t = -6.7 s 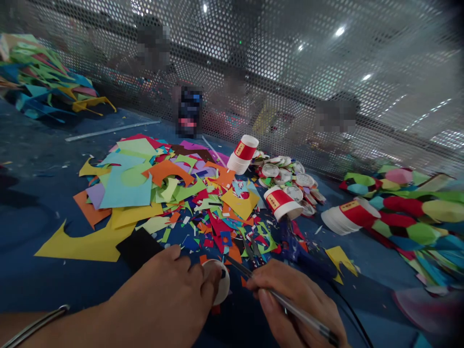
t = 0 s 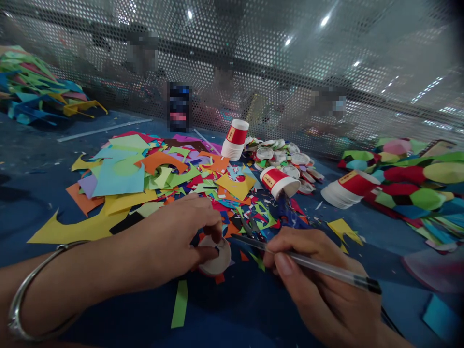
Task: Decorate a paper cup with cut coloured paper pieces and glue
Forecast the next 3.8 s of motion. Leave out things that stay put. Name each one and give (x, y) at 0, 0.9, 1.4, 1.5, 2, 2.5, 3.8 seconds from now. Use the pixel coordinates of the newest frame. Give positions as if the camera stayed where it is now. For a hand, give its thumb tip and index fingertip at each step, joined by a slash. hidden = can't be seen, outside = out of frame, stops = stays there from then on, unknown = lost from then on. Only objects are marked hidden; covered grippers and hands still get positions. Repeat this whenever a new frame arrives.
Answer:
clear pen with black cap: (304, 261) (304, 265) (305, 265) (305, 264) (309, 267) (309, 266) (274, 246)
round white paper cup base: (215, 255) (218, 256) (218, 257) (218, 257) (219, 258) (225, 249) (213, 249)
left hand: (209, 245)/(216, 241) (214, 253)/(218, 258) (213, 250)/(217, 256) (216, 248)/(216, 255) (218, 248)/(221, 257) (221, 258)/(218, 271) (204, 279)/(220, 269)
right hand: (281, 256)/(269, 249) (283, 262)/(271, 257) (286, 261)/(271, 257) (285, 259)/(270, 255) (286, 261)/(273, 255) (287, 263)/(273, 259) (260, 244)/(250, 250)

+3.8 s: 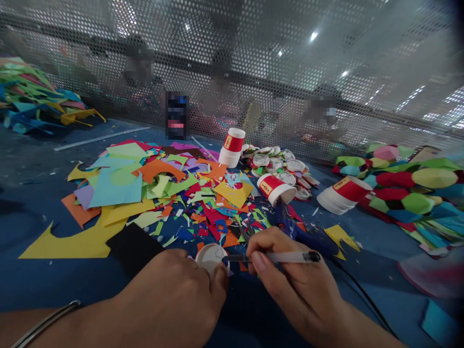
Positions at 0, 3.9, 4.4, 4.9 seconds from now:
clear pen with black cap: (272, 257) (259, 238) (282, 243) (271, 265)
round white paper cup base: (212, 260) hidden (217, 273) (210, 274)
right hand: (258, 256)/(248, 262) (242, 232)/(239, 251) (259, 234)/(254, 253) (248, 256)/(241, 269)

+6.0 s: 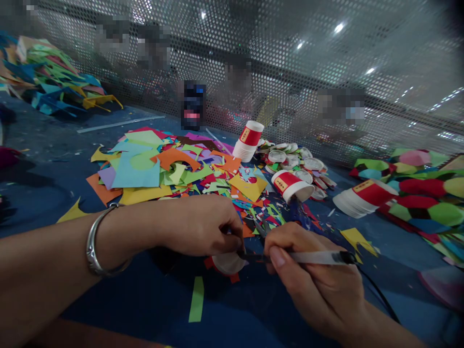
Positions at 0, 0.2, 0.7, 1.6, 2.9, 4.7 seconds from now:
clear pen with black cap: (299, 257) (300, 258) (327, 259) (332, 264) (337, 266) (335, 269)
round white paper cup base: (229, 261) (229, 262) (233, 262) (238, 262) (238, 254) (240, 254)
small dark blue paper cutout: hidden (241, 253) (242, 252) (240, 265) hidden hidden
left hand: (240, 246)/(239, 261) (238, 247)/(235, 261) (230, 252)/(243, 255) (236, 262)/(241, 264) (228, 263)/(236, 278) (224, 266)/(239, 279)
right hand: (275, 247)/(268, 260) (277, 248)/(268, 259) (294, 245)/(283, 254) (294, 251)/(284, 256) (302, 247)/(285, 255) (295, 249)/(283, 259)

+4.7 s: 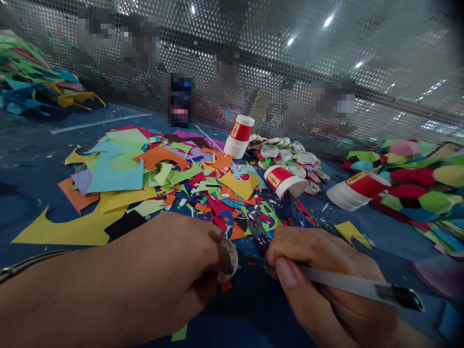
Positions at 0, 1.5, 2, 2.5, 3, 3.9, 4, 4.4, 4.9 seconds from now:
clear pen with black cap: (330, 278) (337, 286) (319, 266) (314, 266) (309, 267) (297, 265) stops
left hand: (210, 275)/(226, 288) (224, 272)/(220, 279) (209, 292)/(226, 294) (197, 288)/(213, 300) (198, 294)/(212, 299) (205, 293)/(214, 296) (207, 291)/(213, 297) (202, 289)/(213, 297) (198, 289)/(209, 303)
right hand: (285, 254)/(271, 268) (289, 261)/(279, 278) (284, 249)/(274, 266) (281, 253)/(272, 268) (275, 254)/(268, 268) (267, 257)/(260, 268) (266, 261)/(261, 272) (268, 258)/(260, 272) (268, 256)/(262, 272)

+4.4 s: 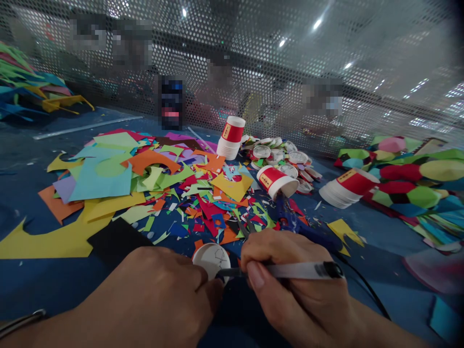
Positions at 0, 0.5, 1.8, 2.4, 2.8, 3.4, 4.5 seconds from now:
clear pen with black cap: (282, 271) (281, 270) (288, 267) (294, 289) (282, 295) (277, 279) (265, 260)
round white paper cup base: (212, 262) (213, 260) (215, 264) (205, 278) (202, 281) (200, 283) hidden
left hand: (190, 298)/(202, 306) (187, 298)/(198, 312) (203, 288)/(209, 308) (237, 239)/(220, 287) (242, 237)/(220, 287) (244, 250)/(219, 288) (199, 294)/(203, 301)
right hand: (253, 264)/(245, 280) (254, 261)/(246, 280) (262, 256)/(254, 279) (263, 268)/(246, 298) (252, 270)/(232, 299) (248, 261)/(240, 292) (235, 255)/(235, 278)

